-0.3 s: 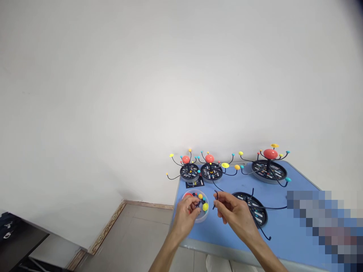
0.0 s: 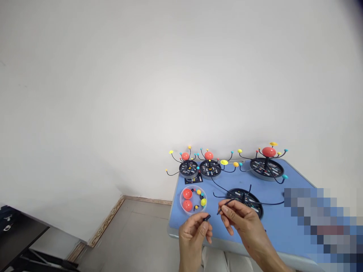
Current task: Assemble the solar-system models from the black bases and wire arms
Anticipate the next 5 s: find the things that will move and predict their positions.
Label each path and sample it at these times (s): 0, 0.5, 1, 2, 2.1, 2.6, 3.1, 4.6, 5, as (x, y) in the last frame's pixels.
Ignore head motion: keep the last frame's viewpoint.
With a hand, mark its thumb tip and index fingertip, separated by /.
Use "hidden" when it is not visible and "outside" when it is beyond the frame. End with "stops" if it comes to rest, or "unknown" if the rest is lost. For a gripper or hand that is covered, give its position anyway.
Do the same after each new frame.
short black wire arm: (223, 206) (256, 238) (263, 242) (264, 244) (263, 244) (264, 247) (267, 252) (260, 198) (256, 194)
black ring connector: (207, 218) (226, 241) (235, 244) (239, 247) (240, 246) (240, 247) (247, 255) (246, 196) hidden
left hand: (207, 220)/(208, 215) (223, 245)/(223, 235) (236, 249)/(233, 240) (238, 249)/(236, 244) (238, 249)/(237, 243) (237, 252)/(239, 245) (245, 259)/(245, 251) (242, 197)/(241, 185) (242, 191)/(250, 190)
right hand: (222, 205)/(219, 208) (252, 237)/(245, 239) (258, 239)/(251, 244) (258, 237)/(252, 246) (258, 239)/(251, 247) (258, 242)/(252, 250) (256, 244)/(254, 258) (255, 191)/(255, 196) (251, 192)/(251, 196)

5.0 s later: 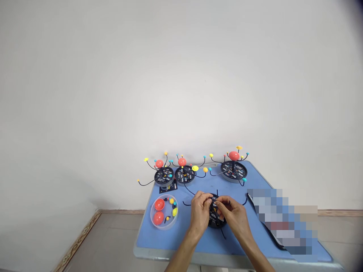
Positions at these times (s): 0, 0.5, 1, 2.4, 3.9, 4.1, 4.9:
short black wire arm: (219, 202) (218, 201) (218, 204) (225, 211) stops
shorter black wire arm: hidden hidden hidden hidden (162, 194) (168, 204) (187, 233)
left hand: (209, 198)/(217, 197) (209, 198)/(216, 199) (208, 202)/(214, 205) (153, 216)/(164, 205) (154, 217)/(164, 210) (166, 215)/(173, 210) (166, 212)/(171, 212)
right hand: (215, 200)/(216, 203) (217, 200)/(215, 202) (218, 204)/(216, 209) (182, 244)/(180, 244) (161, 196)/(162, 198) (167, 208)/(170, 209) (185, 237)/(187, 241)

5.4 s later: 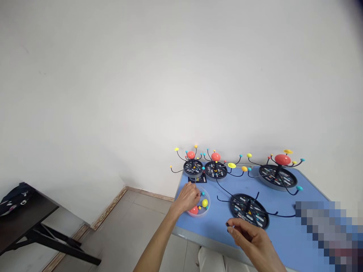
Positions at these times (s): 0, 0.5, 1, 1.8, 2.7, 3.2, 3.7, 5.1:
shorter black wire arm: (228, 224) (217, 214) (203, 214) (204, 213) (206, 221) (224, 243) (235, 256) (265, 266)
black ring connector: hidden (197, 200) (196, 209) (194, 218) (192, 220) (205, 236) (216, 248) (235, 268)
left hand: (197, 196)/(198, 201) (199, 198)/(197, 202) (196, 210)/(200, 207) (191, 216)/(199, 218) (190, 220)/(195, 221) (200, 238)/(205, 231) (213, 251)/(217, 242) outside/(243, 264)
right hand: (226, 227)/(226, 230) (217, 211)/(215, 215) (203, 210)/(202, 217) (205, 216)/(204, 216) (207, 218)/(208, 224) (223, 239)/(220, 238) (239, 257)/(234, 245) (269, 267)/(263, 271)

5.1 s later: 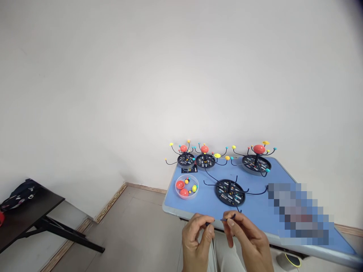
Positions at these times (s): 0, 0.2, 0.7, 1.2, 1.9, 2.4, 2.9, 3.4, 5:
black ring connector: (208, 224) (214, 225) (212, 222) (213, 222) (213, 225) (216, 226) (219, 225) (223, 211) hidden
left hand: (210, 226)/(214, 221) (214, 229)/(217, 219) (211, 226)/(212, 218) (211, 223)/(212, 217) (210, 226)/(212, 220) (213, 228)/(214, 222) (218, 225)/(218, 220) (219, 217)/(217, 206) (230, 179)/(230, 180)
right hand: (229, 218)/(226, 222) (226, 220)/(223, 225) (227, 219)/(223, 227) (229, 218)/(224, 223) (229, 224)/(225, 232) (228, 227)/(224, 234) (227, 226)/(224, 236) (232, 223)/(231, 227) (236, 179)/(231, 182)

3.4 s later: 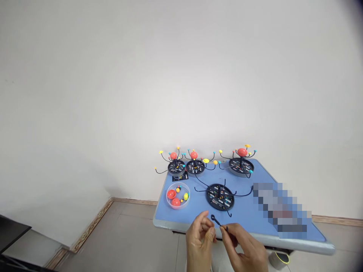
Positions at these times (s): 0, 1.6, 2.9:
left hand: (210, 225)/(208, 212) (219, 183)/(219, 185) (219, 186)/(220, 187)
right hand: (223, 229)/(222, 234) (224, 183)/(220, 186) (223, 186)/(221, 190)

